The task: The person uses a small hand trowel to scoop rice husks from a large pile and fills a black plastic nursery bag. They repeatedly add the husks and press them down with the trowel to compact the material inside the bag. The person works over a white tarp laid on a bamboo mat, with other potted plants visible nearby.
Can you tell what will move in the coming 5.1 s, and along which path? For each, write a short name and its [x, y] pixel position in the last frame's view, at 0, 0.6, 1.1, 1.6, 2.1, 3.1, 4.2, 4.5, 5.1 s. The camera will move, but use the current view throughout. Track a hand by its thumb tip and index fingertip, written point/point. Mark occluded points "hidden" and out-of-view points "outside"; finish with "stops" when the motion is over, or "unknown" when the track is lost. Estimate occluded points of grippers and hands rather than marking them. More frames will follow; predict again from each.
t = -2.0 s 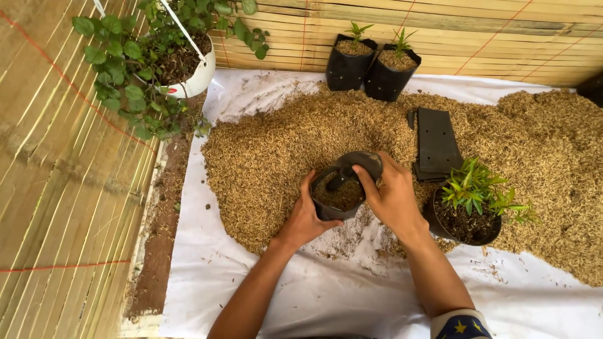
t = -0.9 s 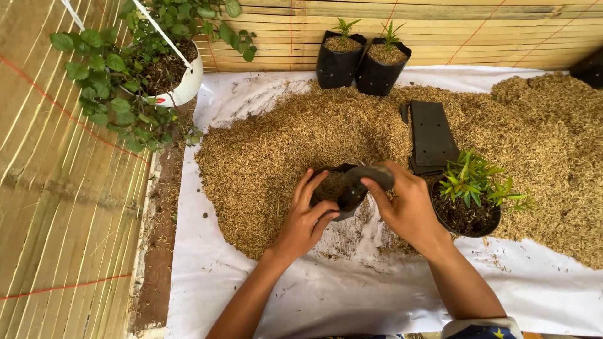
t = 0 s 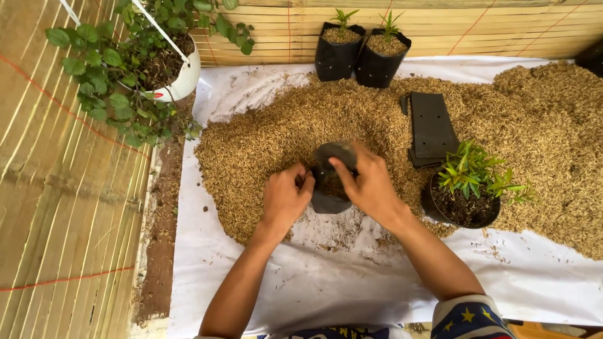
small dark hand trowel: [334, 159] [362, 155] [404, 191] [394, 190] [367, 154] [412, 121] [367, 152] [365, 157] [353, 152]
left hand: [309, 178]/[307, 186] [331, 180]/[317, 159] [400, 264]/[383, 237] [308, 217]/[304, 224] [308, 220]/[307, 223] [314, 190]/[311, 176] [328, 199]/[325, 189] [330, 214]/[322, 197] [337, 213]/[315, 183]
right hand: [330, 160]/[327, 154] [362, 154]/[356, 146] [389, 233]/[388, 222] [412, 214]/[419, 221] [380, 169]/[382, 168] [379, 159]/[371, 144] [359, 158]/[364, 149] [361, 158]/[361, 153] [351, 153]/[346, 150]

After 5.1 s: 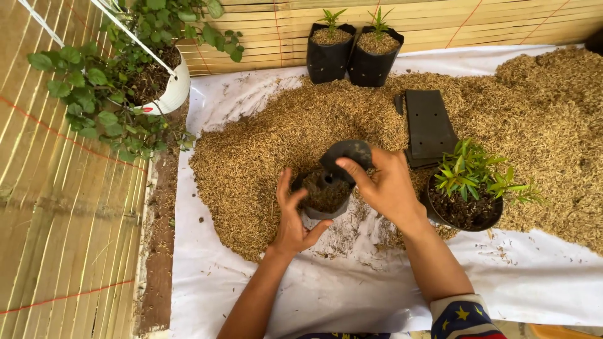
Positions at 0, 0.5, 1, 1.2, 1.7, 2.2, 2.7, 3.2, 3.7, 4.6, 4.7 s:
small dark hand trowel: [343, 158] [328, 165] [337, 160] [335, 158] [341, 157] [333, 158] [349, 164] [355, 155] [344, 160] [391, 148] [389, 173]
left hand: [332, 218]/[309, 189] [344, 223]/[293, 171] [343, 219]/[300, 168] [343, 219]/[302, 168] [341, 219]/[301, 166] [343, 217]/[302, 165] [328, 207]/[323, 204] [329, 210]/[324, 203] [331, 216]/[314, 185] [349, 230]/[318, 180] [340, 233]/[293, 180]
right hand: [341, 159]/[336, 156] [325, 167]/[323, 162] [329, 161]/[326, 154] [331, 159]/[327, 153] [338, 158]/[333, 152] [330, 158]/[325, 151] [344, 163]/[341, 162] [352, 153]/[350, 155] [339, 158]/[337, 163] [403, 183]/[406, 167] [412, 200]/[412, 189]

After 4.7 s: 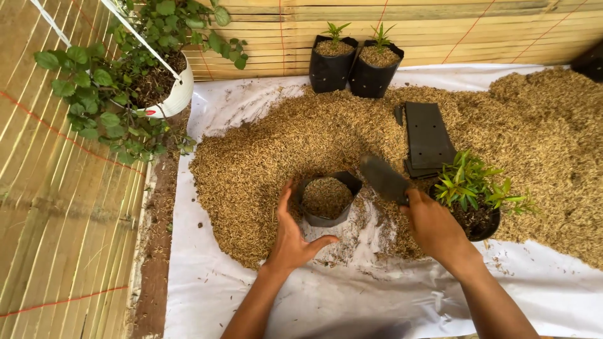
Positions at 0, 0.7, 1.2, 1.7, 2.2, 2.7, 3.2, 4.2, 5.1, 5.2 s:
small dark hand trowel: [387, 182] [357, 165] [360, 165] [369, 118] [364, 160] [354, 173] [345, 171] [342, 165] [350, 168] [346, 171]
left hand: [339, 240]/[294, 186] [326, 228]/[290, 187] [327, 230]/[290, 186] [312, 201]/[313, 182] [307, 173]/[307, 176] [316, 214]/[320, 212] [316, 216]/[319, 214] [329, 226]/[297, 187] [340, 227]/[300, 175] [338, 227]/[300, 176]
right hand: [409, 208]/[410, 197] [376, 186]/[373, 169] [389, 184]/[389, 167] [359, 152]/[351, 131] [340, 188]/[328, 170] [350, 183]/[343, 178] [341, 179]/[336, 174] [332, 170]/[337, 184] [348, 170]/[358, 187] [343, 176]/[349, 190]

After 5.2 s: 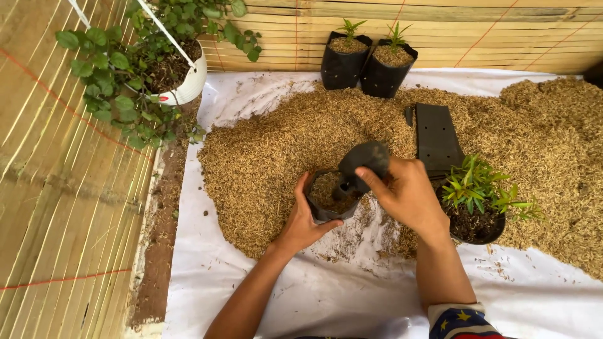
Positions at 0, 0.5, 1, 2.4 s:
small dark hand trowel: [361, 166] [339, 161] [369, 154] [357, 153]
left hand: [347, 222]/[311, 170] [344, 222]/[304, 168] [342, 216]/[331, 185] [349, 229]/[305, 171]
right hand: [358, 170]/[363, 184] [335, 167]/[340, 184] [369, 157]/[374, 176] [355, 156]/[352, 151]

